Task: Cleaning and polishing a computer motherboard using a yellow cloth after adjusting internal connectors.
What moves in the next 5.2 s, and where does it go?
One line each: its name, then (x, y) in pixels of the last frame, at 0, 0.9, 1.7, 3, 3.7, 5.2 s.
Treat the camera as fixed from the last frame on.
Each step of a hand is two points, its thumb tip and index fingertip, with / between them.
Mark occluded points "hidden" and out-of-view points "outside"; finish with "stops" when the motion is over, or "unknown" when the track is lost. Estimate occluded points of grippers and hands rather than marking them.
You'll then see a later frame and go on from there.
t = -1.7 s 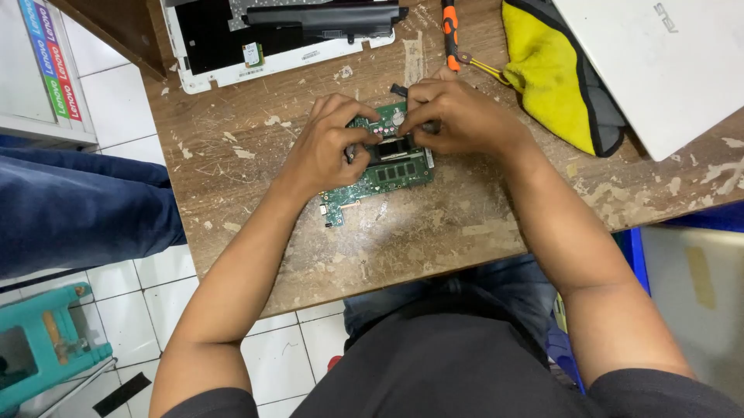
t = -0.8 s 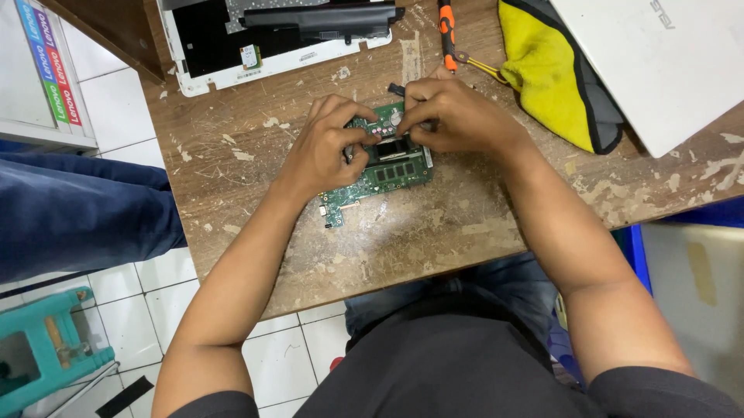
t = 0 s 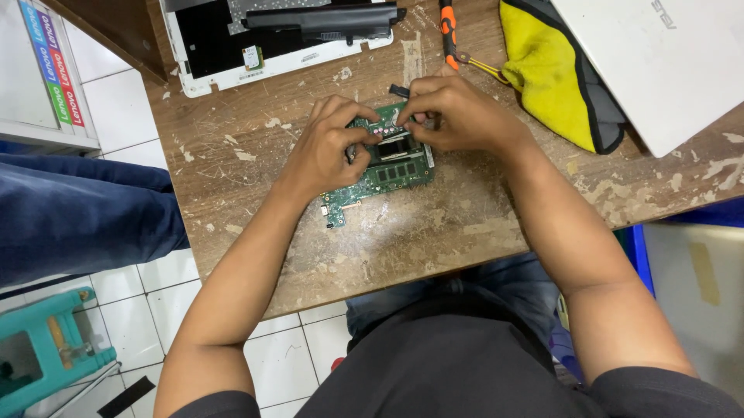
left hand: (368, 147)/(377, 146) (373, 148)/(383, 133) (376, 153)/(389, 137) (379, 154)/(386, 140) (379, 154)/(392, 138) (385, 147)/(390, 131)
right hand: (408, 128)/(397, 124) (407, 136)/(405, 134) (404, 131)/(404, 130) (404, 128)/(405, 124) (405, 131)/(402, 129) (416, 102)/(419, 82)

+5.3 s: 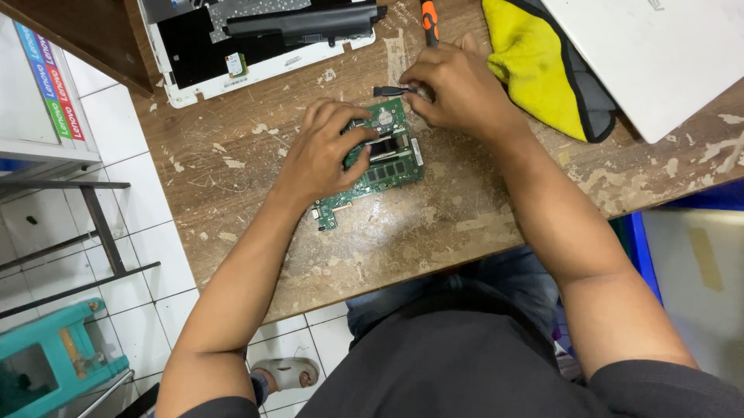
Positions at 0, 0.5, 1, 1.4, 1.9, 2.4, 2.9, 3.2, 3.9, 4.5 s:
small black strip: (389, 91) (390, 87) (388, 89) (392, 136) (394, 132) (393, 135) (384, 144) (385, 146) (384, 146) (391, 142)
left hand: (373, 148)/(375, 138) (366, 150)/(378, 128) (370, 156)/(381, 149) (371, 155)/(383, 149) (363, 152)/(382, 152) (360, 152)/(387, 151) (357, 148)/(376, 146) (373, 153)/(377, 145) (377, 154)/(375, 146) (356, 161)/(370, 131)
right hand: (404, 97)/(404, 80) (404, 98)/(398, 79) (403, 97)/(387, 82) (409, 143)/(383, 132) (419, 135)/(406, 127) (416, 135)/(402, 134) (409, 144)/(388, 141) (402, 146)/(381, 139) (401, 145)/(381, 140) (387, 154)/(370, 146)

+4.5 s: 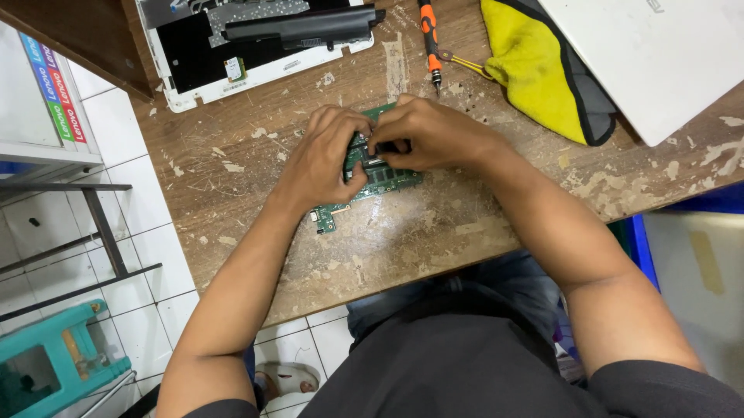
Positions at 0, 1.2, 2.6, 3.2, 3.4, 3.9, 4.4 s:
left hand: (354, 165)/(368, 136) (347, 165)/(362, 135) (336, 154)/(354, 138) stops
right hand: (385, 158)/(368, 151) (374, 155)/(363, 149) (383, 166)/(381, 164) (406, 174)/(400, 171) (407, 184)/(400, 184) (380, 187)/(376, 191) (362, 171)/(365, 173)

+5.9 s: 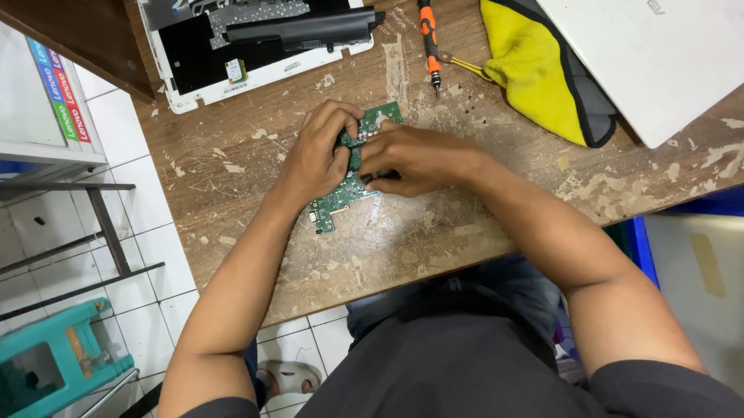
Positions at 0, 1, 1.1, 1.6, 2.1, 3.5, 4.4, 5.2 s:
small black strip: (378, 175) (391, 164) (392, 170) (392, 168) (395, 156) (408, 164) (383, 165) (371, 153)
left hand: (334, 152)/(353, 141) (336, 153)/(353, 144) (336, 151)/(354, 143) (336, 152)/(353, 144) (336, 153)/(354, 143) (340, 151)/(359, 142) (381, 171)/(377, 166) (380, 165)/(375, 153)
right hand: (371, 185)/(370, 188) (381, 177)/(381, 178) (382, 185)/(387, 186) (383, 185)/(374, 184) (388, 166)/(383, 163) (401, 175)/(400, 174) (382, 176)/(387, 179) outside/(737, 409)

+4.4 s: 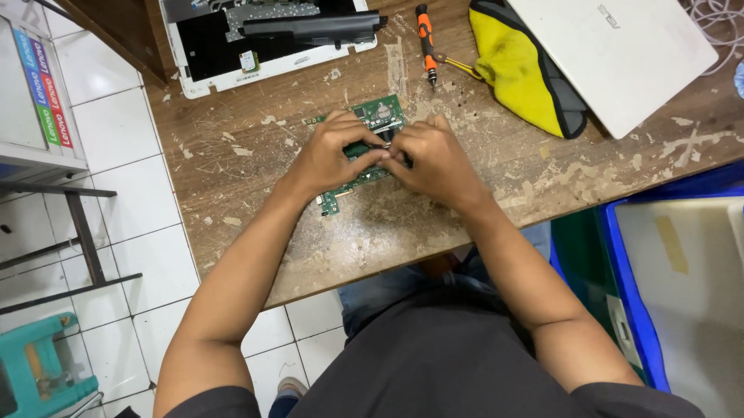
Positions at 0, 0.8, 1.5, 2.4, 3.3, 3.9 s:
small black strip: (387, 147) (375, 139) (376, 138) (375, 138) (375, 137) (370, 145)
left hand: (385, 154)/(381, 149) (383, 150)/(379, 138) (384, 149)/(379, 138) (384, 149)/(377, 139) (384, 149)/(377, 138) (376, 144)/(366, 140)
right hand: (386, 158)/(390, 160) (676, 306)/(705, 279) (617, 190)/(625, 163) (699, 249)/(693, 209) outside/(734, 176) (367, 162)/(370, 134)

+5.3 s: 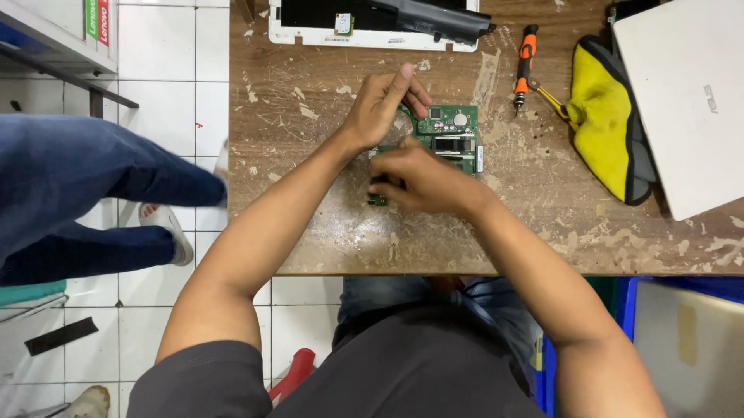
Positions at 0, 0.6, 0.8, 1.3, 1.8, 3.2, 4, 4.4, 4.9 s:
small black strip: (385, 180) (393, 151) (396, 153) (405, 137) (403, 142) (428, 128) (459, 128) (451, 128) (446, 128)
left hand: (404, 70)/(426, 104) (398, 61)/(421, 95) (385, 49)/(417, 81) (374, 36)/(406, 55) (418, 49)/(448, 59) (432, 54)/(466, 74) stops
right hand: (369, 194)/(387, 191) (378, 154)/(386, 157) (378, 158)/(385, 155) (389, 137)/(390, 131) (386, 143)/(388, 136) (409, 128)/(412, 119) (443, 126)/(443, 122) (435, 125)/(432, 118) (433, 122)/(429, 118)

